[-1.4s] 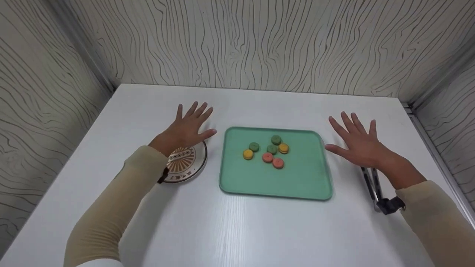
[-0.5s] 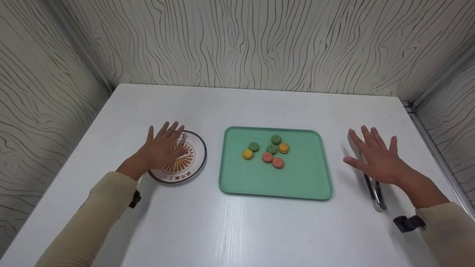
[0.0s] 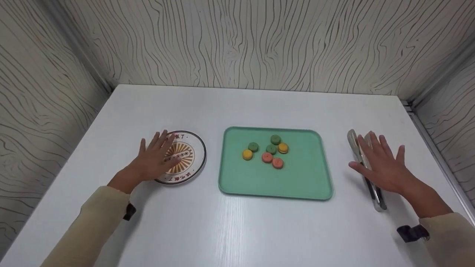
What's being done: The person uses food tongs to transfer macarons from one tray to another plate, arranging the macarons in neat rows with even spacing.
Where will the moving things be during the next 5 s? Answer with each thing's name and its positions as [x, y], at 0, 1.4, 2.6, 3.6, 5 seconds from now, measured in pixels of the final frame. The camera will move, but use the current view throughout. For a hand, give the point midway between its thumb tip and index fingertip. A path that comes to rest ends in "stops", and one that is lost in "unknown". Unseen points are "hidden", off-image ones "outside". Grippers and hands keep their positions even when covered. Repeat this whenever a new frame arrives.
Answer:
metal food tongs: [367, 171] [367, 171] [371, 168] [371, 163] [376, 159]
left hand: [183, 152] [181, 165] unknown
right hand: [361, 155] [372, 168] [375, 174] [378, 175] [381, 167]

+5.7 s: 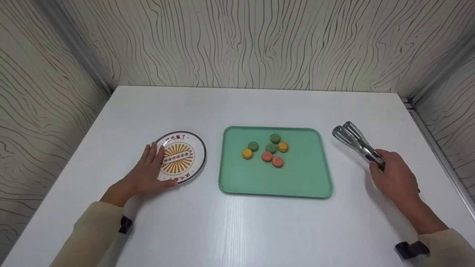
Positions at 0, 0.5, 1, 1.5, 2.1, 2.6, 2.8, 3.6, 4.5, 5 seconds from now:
metal food tongs: [373, 156] [369, 158] [369, 158] [367, 155] [355, 154] [347, 154] [343, 154] [331, 152] [325, 153] [322, 152]
right hand: [378, 165] [372, 165] [371, 165] [370, 162] [358, 161] [348, 161] [345, 161] [334, 159] [328, 160] [324, 159]

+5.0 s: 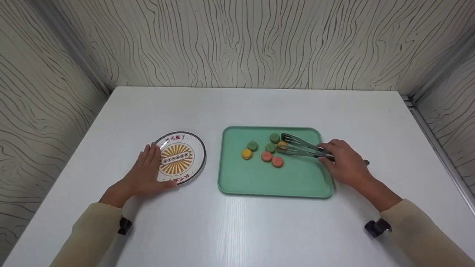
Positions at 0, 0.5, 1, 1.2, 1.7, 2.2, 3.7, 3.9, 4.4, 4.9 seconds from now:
metal food tongs: [322, 151] [319, 151] [317, 151] [317, 151] [316, 152] [317, 152] [317, 151] [317, 150] [314, 145] [306, 141]
yellow macaron: [282, 146] [282, 146] [281, 146] [281, 146] [281, 146] [281, 145] [282, 145] [281, 143] [278, 138] [270, 135]
right hand: [324, 159] [322, 159] [320, 159] [319, 159] [319, 160] [319, 160] [320, 159] [320, 157] [316, 152] [308, 148]

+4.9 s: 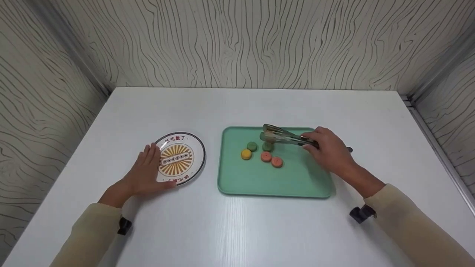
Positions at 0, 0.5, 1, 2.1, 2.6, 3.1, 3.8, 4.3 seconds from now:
metal food tongs: [305, 141] [295, 137] [283, 136] [257, 132] [243, 131] [229, 133] [215, 137] [204, 138]
yellow macaron: [269, 135] [259, 131] [248, 131] [222, 129] [208, 130] [194, 133] [182, 138] [174, 139]
right hand: [308, 148] [298, 144] [286, 143] [260, 139] [246, 140] [231, 141] [219, 145] [210, 146]

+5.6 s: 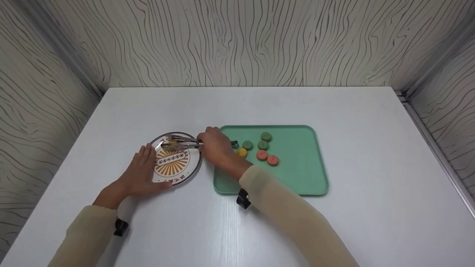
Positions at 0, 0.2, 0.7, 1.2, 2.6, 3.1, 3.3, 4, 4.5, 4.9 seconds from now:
metal food tongs: [199, 143] [201, 143] [207, 143] [202, 143] [206, 144] [211, 145] [213, 145] [218, 144] [225, 137] [232, 137]
right hand: [206, 151] [208, 150] [214, 152] [210, 152] [212, 154] [218, 154] [220, 154] [225, 151] [227, 146] [235, 145]

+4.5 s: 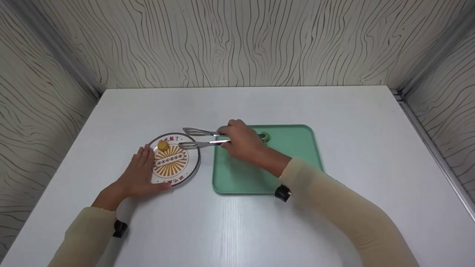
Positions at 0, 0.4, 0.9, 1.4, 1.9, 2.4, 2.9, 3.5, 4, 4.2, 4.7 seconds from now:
metal food tongs: [223, 137] [231, 137] [236, 139] [244, 142] [255, 142] [266, 142] [276, 144] [287, 149] [296, 152] [299, 153] [308, 157]
right hand: [226, 146] [233, 146] [239, 147] [247, 149] [258, 149] [268, 149] [278, 151] [289, 157] [298, 159] [302, 161] [310, 163]

